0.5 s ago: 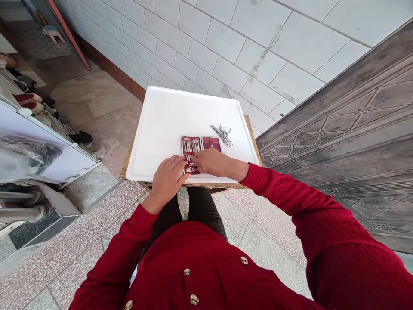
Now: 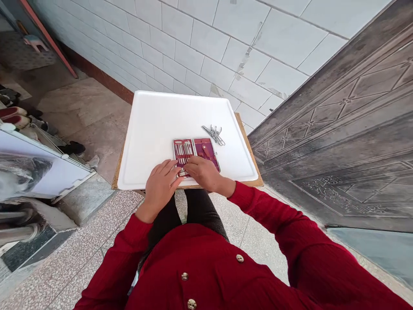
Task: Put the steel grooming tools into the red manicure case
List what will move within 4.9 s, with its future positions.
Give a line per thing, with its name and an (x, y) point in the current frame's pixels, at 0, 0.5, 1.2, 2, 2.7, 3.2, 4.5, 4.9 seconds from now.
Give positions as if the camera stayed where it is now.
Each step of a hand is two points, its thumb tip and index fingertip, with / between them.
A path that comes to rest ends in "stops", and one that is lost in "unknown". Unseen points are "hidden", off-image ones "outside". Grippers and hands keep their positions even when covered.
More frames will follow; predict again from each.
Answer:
slim steel grooming tool: hidden hidden hidden (223, 127) (216, 131) (213, 135) (212, 146) (212, 148)
left hand: (182, 177)/(181, 170) (179, 174)/(178, 167) (197, 134)/(195, 138) (196, 135)/(195, 139) (196, 136)/(195, 139) (210, 134)/(209, 137) (195, 137)/(196, 140) (195, 136)/(195, 140)
right hand: (185, 169)/(184, 173) (183, 169)/(182, 172) (215, 125)/(216, 130) (218, 120)/(221, 125) (213, 129)/(211, 125) (214, 127)/(212, 126) (204, 140)/(210, 138) (207, 141)/(210, 141)

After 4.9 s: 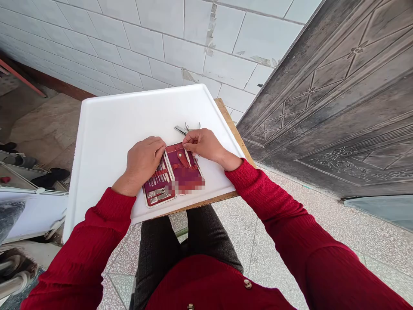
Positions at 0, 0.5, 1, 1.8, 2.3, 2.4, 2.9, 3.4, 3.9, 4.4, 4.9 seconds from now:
thin steel pick: hidden hidden hidden hidden hidden hidden hidden (197, 130) (191, 151) stops
right hand: (182, 148)/(185, 148) (183, 150)/(186, 153) (196, 131)/(196, 134) (198, 135)/(200, 138) (200, 136)/(200, 140) (203, 135)/(200, 138) (206, 136)/(204, 139) (203, 136)/(196, 126) (183, 152)/(185, 144) (183, 152)/(184, 144) (187, 152)/(184, 150)

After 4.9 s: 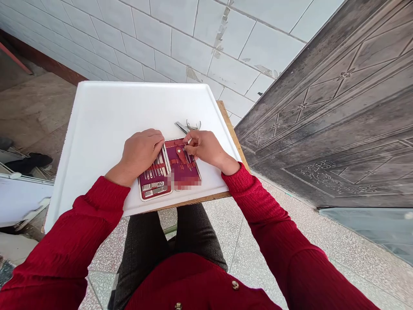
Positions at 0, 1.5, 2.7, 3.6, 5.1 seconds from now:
thin steel pick: (190, 151) (188, 153) hidden (193, 163) (193, 163)
flat steel grooming tool: hidden hidden (194, 134) (191, 140) (185, 154)
right hand: (186, 149)/(183, 146) (187, 143)/(181, 147) (197, 130)/(201, 137) (191, 135)/(191, 131) (185, 147)/(184, 146)

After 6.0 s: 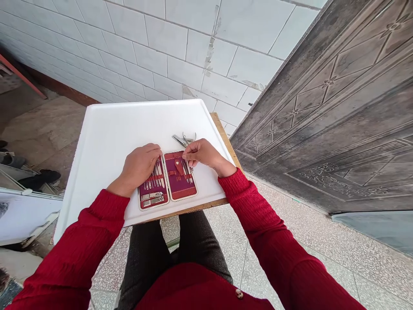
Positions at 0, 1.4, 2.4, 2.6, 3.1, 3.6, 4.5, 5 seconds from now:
steel cuticle nipper: (188, 139) (182, 134) (167, 155) (169, 155) (176, 145) (171, 151) (176, 155) (177, 158)
left hand: (158, 154)/(164, 158) (158, 153)/(164, 155) (167, 151)/(168, 160) (169, 150)/(170, 157) (177, 163)/(177, 159) (177, 166)/(176, 167) stops
right hand: (177, 160)/(185, 159) (184, 140)/(185, 144) (171, 144)/(178, 152) (168, 144)/(174, 147) (176, 130)/(183, 141) (174, 139)/(175, 141) (179, 142)/(175, 141) (177, 144)/(174, 145)

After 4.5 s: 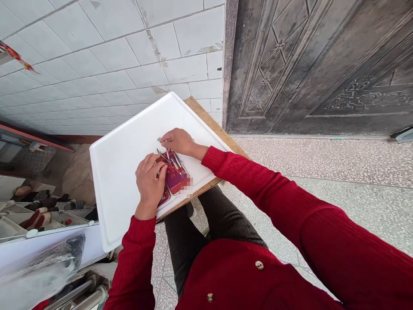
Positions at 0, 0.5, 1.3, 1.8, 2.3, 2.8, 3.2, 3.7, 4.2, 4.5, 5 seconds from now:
steel cuticle nipper: (165, 157) (168, 158) (171, 161) (170, 162) (167, 167) stops
left hand: (165, 164)/(167, 167) (166, 165)/(168, 167) (166, 165)/(169, 166) (165, 164)/(168, 166) (157, 164)/(161, 163) (146, 158)/(153, 160) (150, 161)/(156, 164) (155, 162)/(159, 164) (157, 163)/(160, 163) stops
right hand: (162, 144)/(159, 145) (162, 147)/(160, 149) (166, 149)/(162, 151) (168, 151)/(166, 155) (167, 147)/(168, 150) (177, 132)/(176, 136) (172, 136)/(175, 139) (172, 139)/(174, 138) (173, 144)/(172, 143) (174, 157)/(172, 154) (174, 156)/(172, 155)

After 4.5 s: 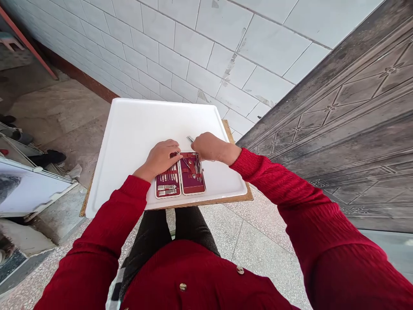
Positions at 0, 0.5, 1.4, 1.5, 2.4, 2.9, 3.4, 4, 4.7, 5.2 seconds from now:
large steel nail clipper: (191, 139) (191, 139) (191, 139) (191, 139) (192, 141) (190, 143) (191, 176) (188, 173) (188, 171) (187, 165)
right hand: (194, 158)/(194, 154) (196, 157)/(194, 155) (195, 156)/(194, 157) (195, 156)/(193, 158) (196, 143)/(197, 145) (194, 148)/(194, 149) (195, 184)/(196, 182) (189, 179)/(189, 178) (185, 175)/(183, 172) (184, 176)/(180, 176)

